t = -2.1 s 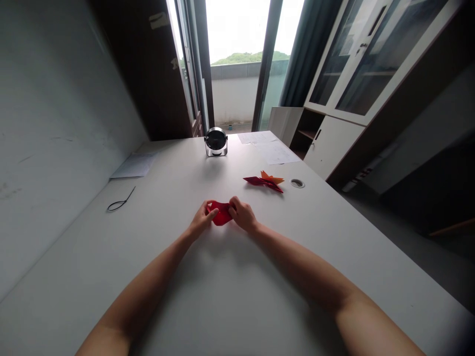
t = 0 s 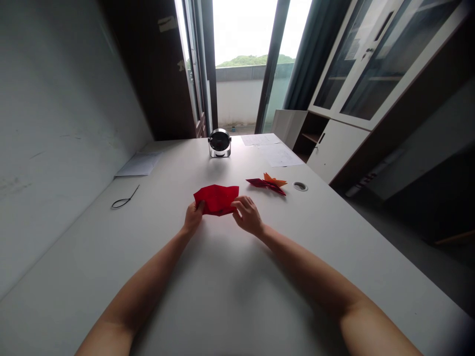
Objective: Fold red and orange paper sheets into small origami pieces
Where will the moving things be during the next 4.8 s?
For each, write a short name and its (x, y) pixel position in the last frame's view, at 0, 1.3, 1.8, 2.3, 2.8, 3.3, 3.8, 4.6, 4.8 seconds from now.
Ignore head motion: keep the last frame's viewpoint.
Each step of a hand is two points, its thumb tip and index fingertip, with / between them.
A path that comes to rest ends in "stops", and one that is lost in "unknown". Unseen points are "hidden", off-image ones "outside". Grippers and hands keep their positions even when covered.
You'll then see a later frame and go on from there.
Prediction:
red creased paper sheet: (217, 200) (216, 202) (208, 200) (207, 202) (218, 207) (217, 207) (220, 201) (175, 178) (169, 183)
left hand: (205, 200)/(207, 205) (203, 202)/(204, 208) (199, 198)/(201, 200) (197, 196)/(200, 200) (203, 199)/(209, 200) (198, 196)/(202, 196) (210, 204)/(209, 203) (165, 191)/(165, 192) unknown
right hand: (235, 210)/(232, 208) (225, 215)/(222, 216) (227, 215)/(225, 216) (227, 209)/(230, 210) (230, 206)/(227, 206) (236, 200)/(240, 205) (242, 197)/(242, 201) (248, 193)/(246, 201) (248, 190)/(246, 197)

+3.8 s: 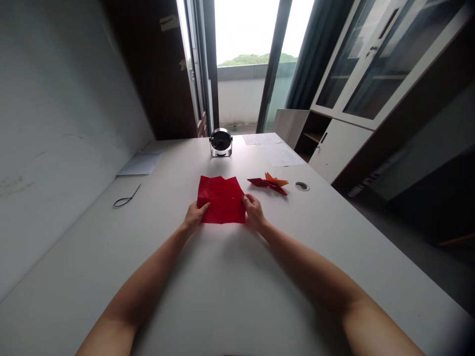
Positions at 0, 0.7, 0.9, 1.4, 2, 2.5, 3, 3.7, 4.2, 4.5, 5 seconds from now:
red creased paper sheet: (221, 201) (177, 178) (171, 182) (155, 194) (151, 196) stops
dark red origami piece: (258, 183) (258, 183) (258, 183) (258, 182) (240, 195) (224, 208) stops
left hand: (211, 204)/(210, 202) (166, 190)/(167, 191) unknown
right hand: (243, 196)/(243, 201) (249, 192)/(247, 200) (250, 189)/(247, 196) (265, 186)/(267, 181) (243, 194)/(242, 190) (226, 206)/(225, 207) (227, 207)/(225, 202) (226, 207)/(223, 209) (228, 202)/(227, 205) (230, 199)/(232, 202) (228, 203)/(229, 205)

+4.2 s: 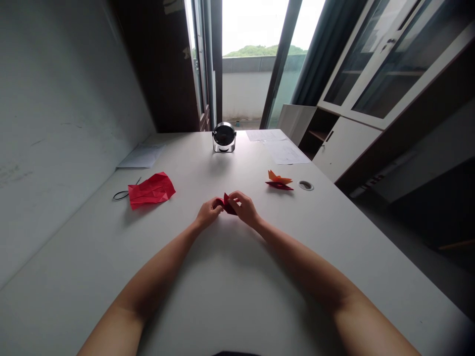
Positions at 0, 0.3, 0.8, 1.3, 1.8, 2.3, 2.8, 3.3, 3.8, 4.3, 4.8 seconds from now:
dark red origami piece: (229, 205) (230, 204) (229, 205) (219, 199) (221, 202) (223, 201) (223, 205) stops
left hand: (221, 207)/(225, 205) (222, 207)/(226, 206) (224, 204)/(227, 210) (216, 197)/(220, 204) (219, 199)/(220, 207) (220, 202)/(223, 206) (220, 207)/(226, 206) stops
right hand: (230, 199)/(229, 202) (233, 196)/(234, 199) (231, 200)/(232, 202) (228, 206)/(227, 207) (226, 211)/(223, 209) (231, 203)/(228, 205) (235, 205)/(230, 207) (235, 208)/(230, 210) (235, 209)/(229, 211) (233, 208)/(229, 208) (231, 207)/(228, 210)

